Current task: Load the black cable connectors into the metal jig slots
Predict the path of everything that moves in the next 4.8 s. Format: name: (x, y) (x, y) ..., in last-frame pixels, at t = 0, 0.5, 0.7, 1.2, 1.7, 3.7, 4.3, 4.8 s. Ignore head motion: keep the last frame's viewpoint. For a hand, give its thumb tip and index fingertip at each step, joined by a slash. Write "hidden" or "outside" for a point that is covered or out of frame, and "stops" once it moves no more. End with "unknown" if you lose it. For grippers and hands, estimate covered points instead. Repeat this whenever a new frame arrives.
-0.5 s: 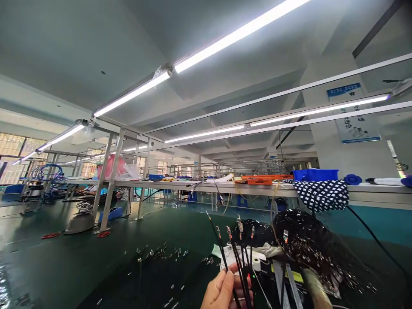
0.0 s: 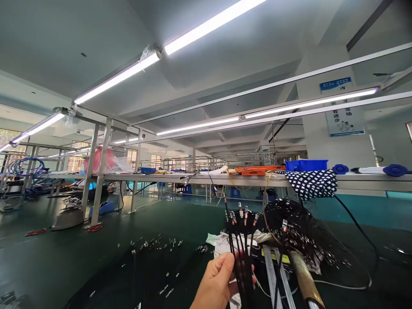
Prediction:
bundle of black cables with metal connectors: (242, 256) (245, 256) (242, 255) (243, 258) (255, 263) hidden (251, 287) (252, 293)
left hand: (236, 252)/(247, 260) (241, 267)/(239, 276) (239, 265)/(236, 277) (245, 265)/(245, 270) (258, 271)/(266, 283) unknown
right hand: (294, 258)/(290, 257) (291, 262)/(299, 261) (292, 260)/(298, 262) (287, 261)/(277, 254) unknown

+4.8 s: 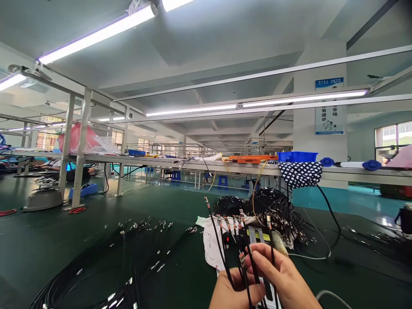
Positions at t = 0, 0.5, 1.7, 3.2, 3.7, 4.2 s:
bundle of black cables with metal connectors: (246, 266) (257, 270) (266, 276) (285, 257) (293, 258) (296, 264)
left hand: (270, 287)/(264, 291) (273, 289)/(265, 286) (263, 279)/(255, 282) (268, 272)/(263, 293) unknown
right hand: (253, 247)/(247, 250) (259, 245)/(246, 239) (263, 275)/(258, 270) (272, 247)/(267, 250) (279, 248)/(270, 250) (285, 249)/(274, 248)

